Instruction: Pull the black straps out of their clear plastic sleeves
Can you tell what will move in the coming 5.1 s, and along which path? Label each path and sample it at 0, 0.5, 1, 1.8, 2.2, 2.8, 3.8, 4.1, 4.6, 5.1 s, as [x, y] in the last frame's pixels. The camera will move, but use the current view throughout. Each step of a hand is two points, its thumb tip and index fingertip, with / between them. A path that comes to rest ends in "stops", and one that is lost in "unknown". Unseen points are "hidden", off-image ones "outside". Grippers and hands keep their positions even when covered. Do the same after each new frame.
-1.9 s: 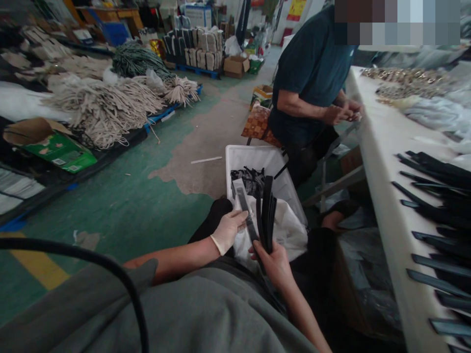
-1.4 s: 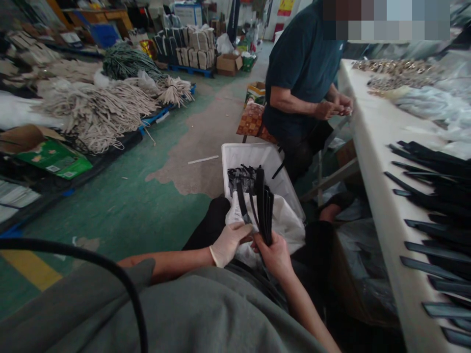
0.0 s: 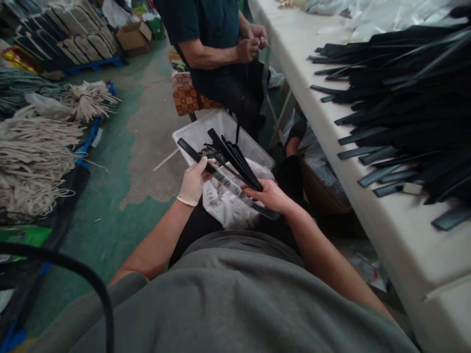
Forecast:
bundle of black straps: [241, 167] [244, 179] [248, 192] [303, 159] [302, 162] [296, 195] [260, 175] [250, 170] [256, 135] [305, 107]
black strap: [224, 179] [223, 176] [213, 169] [231, 136] hidden hidden hidden hidden hidden hidden
clear plastic sleeve: [230, 184] [226, 178] [207, 165] [238, 140] hidden hidden hidden hidden hidden hidden
clear plastic sleeve: hidden hidden hidden hidden hidden hidden [242, 193] [242, 197] [245, 182] [249, 176]
left hand: [207, 158]/[211, 164] [206, 159]/[208, 164] [188, 140]/[193, 147] [191, 106]/[195, 114] [225, 163]/[225, 166] [247, 202]/[242, 201] [238, 194]/[237, 195] [240, 202]/[241, 204] [252, 196]/[254, 197] [224, 203]/[229, 201]
right hand: [246, 193]/[246, 194] [247, 198]/[248, 198] [258, 210]/[261, 212] [290, 179]/[291, 179] [285, 183]/[285, 181] [284, 217]/[282, 215] [250, 192]/[250, 192] [240, 191]/[243, 187] [245, 167]/[248, 164] [274, 141]/[281, 138]

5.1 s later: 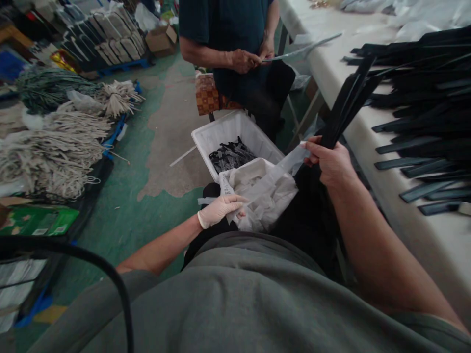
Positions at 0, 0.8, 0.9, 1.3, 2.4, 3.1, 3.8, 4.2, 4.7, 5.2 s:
bundle of black straps: [344, 110] [278, 168] [272, 178] [279, 194] [248, 200] [250, 190] [245, 190] [257, 195] [258, 181] [296, 190]
black strap: hidden hidden hidden [264, 202] [241, 214] [238, 210] [234, 206] [243, 208] [245, 203] [233, 216]
clear plastic sleeve: [272, 178] [176, 157] [159, 166] [196, 195] [210, 201] [198, 196] [194, 191] [204, 189] [221, 196] [228, 214]
left hand: [244, 204]/[248, 202] [133, 141]/[152, 138] [126, 145]/[143, 138] [221, 194]/[223, 197] [229, 201]/[230, 204] [217, 195]/[221, 199] [215, 190]/[223, 191] [221, 190]/[229, 192] [232, 194]/[241, 196] [190, 162]/[195, 159]
right hand: [302, 144]/[310, 142] [279, 170]/[270, 181] [275, 184]/[268, 193] [272, 217]/[280, 231] [246, 222]/[255, 228] [243, 211]/[251, 213] [240, 209]/[249, 214] [252, 215]/[262, 222] [250, 203]/[256, 205] [285, 214]/[284, 214]

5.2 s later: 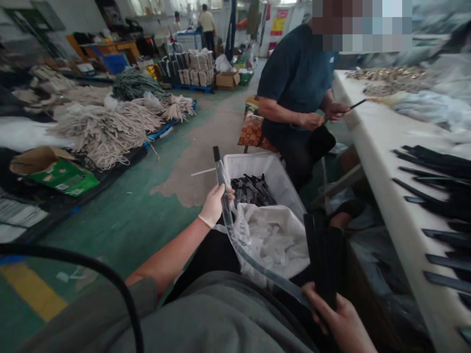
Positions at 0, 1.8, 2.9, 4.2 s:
bundle of black straps: [322, 260] [389, 220] [309, 235] [282, 242]
black strap: [247, 257] [278, 184] hidden hidden
clear plastic sleeve: [241, 252] [282, 189] hidden hidden
clear plastic sleeve: hidden hidden [280, 249] [200, 178]
left hand: [224, 186]/[228, 184] [262, 175]/[257, 173] [292, 258]/[278, 258] [167, 133]/[176, 131]
right hand: [306, 283]/[300, 280] [356, 228]/[357, 229] [284, 244]/[282, 252] [283, 254]/[273, 264]

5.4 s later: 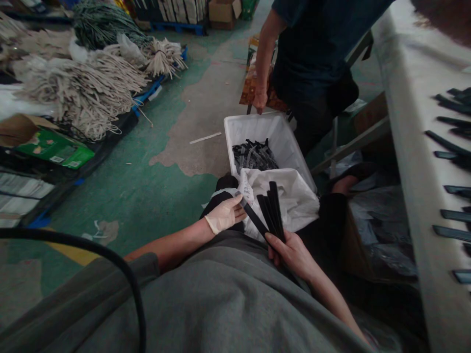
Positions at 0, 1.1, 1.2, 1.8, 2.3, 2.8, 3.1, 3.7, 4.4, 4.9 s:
bundle of black straps: [273, 214] [280, 205] [266, 198] [288, 210] [280, 203] [313, 242] [334, 204] [321, 203] [429, 245] [396, 187]
black strap: [257, 221] [260, 213] [255, 207] [262, 215] [260, 206] [240, 209] [263, 199] [292, 220] [281, 232] [293, 147]
clear plastic sleeve: [227, 192] [225, 185] [231, 187] [225, 183] [240, 194] [240, 209] [248, 231] [280, 227] [250, 235] [299, 155]
left hand: [242, 197]/[244, 200] [242, 190]/[245, 195] [250, 195]/[253, 200] [242, 189]/[246, 191] [270, 212]/[275, 215] [197, 152]/[204, 148] [260, 202]/[264, 201] [283, 231]/[291, 222] [250, 185]/[248, 188] [283, 130]/[274, 137]
right hand: [262, 231]/[269, 248] [266, 218]/[273, 228] [264, 215]/[270, 224] [273, 227]/[271, 223] [271, 214]/[268, 213] [295, 258]/[293, 260] [314, 220]/[301, 204] [291, 221]/[291, 226] [365, 242]/[351, 244] [380, 191]/[376, 192]

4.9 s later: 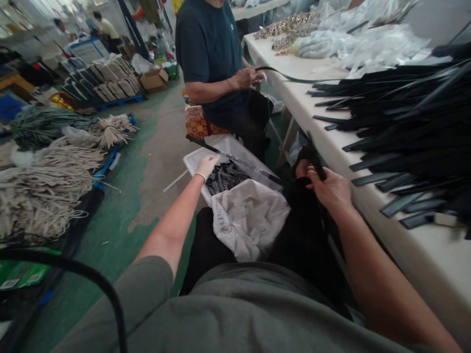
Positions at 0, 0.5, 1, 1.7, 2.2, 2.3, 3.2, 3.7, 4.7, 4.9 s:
bundle of black straps: [316, 163] [297, 224] [277, 214] [256, 192] [262, 171] [262, 171] [250, 214] [243, 235] [234, 230] [227, 228]
clear plastic sleeve: hidden hidden hidden [247, 229] [249, 221] [249, 223] [154, 200] [183, 232] [195, 233] [194, 234]
left hand: [223, 154]/[221, 162] [240, 207]/[238, 203] [230, 216]/[228, 219] [250, 243]/[250, 243] [250, 249]/[248, 247] [251, 248]/[251, 249] [62, 187]/[69, 186] [203, 228]/[205, 229] [212, 229]/[216, 233] [208, 227]/[211, 231]
right hand: [308, 171]/[308, 171] [288, 235]/[281, 240] [267, 230]/[261, 235] [244, 208]/[251, 213] [251, 188]/[257, 192] [251, 186]/[257, 190] [244, 216]/[245, 226] [237, 258]/[247, 274] [230, 251]/[236, 252] [228, 252]/[231, 250]

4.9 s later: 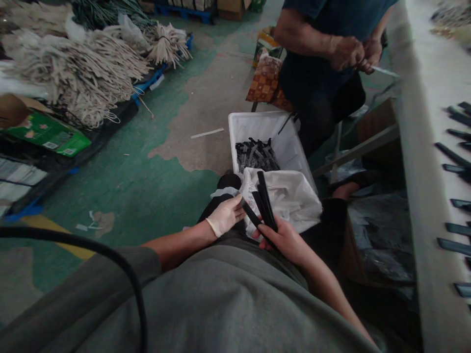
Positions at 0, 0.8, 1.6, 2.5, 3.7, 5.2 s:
bundle of black straps: [266, 206] [276, 204] [291, 208] [288, 231] [356, 196] [435, 210]
black strap: [252, 216] [257, 210] [264, 211] [266, 211] [265, 212] hidden
clear plastic sleeve: [225, 192] [232, 186] [231, 184] [237, 186] [257, 249] hidden
left hand: [242, 194]/[242, 198] [246, 192]/[247, 198] [251, 192]/[252, 196] [257, 198]/[259, 204] [275, 215]/[277, 215] unknown
right hand: [259, 227]/[258, 226] [266, 216]/[261, 205] [273, 221]/[268, 207] [283, 231]/[271, 225] [324, 203]/[310, 201] [417, 212]/[426, 202]

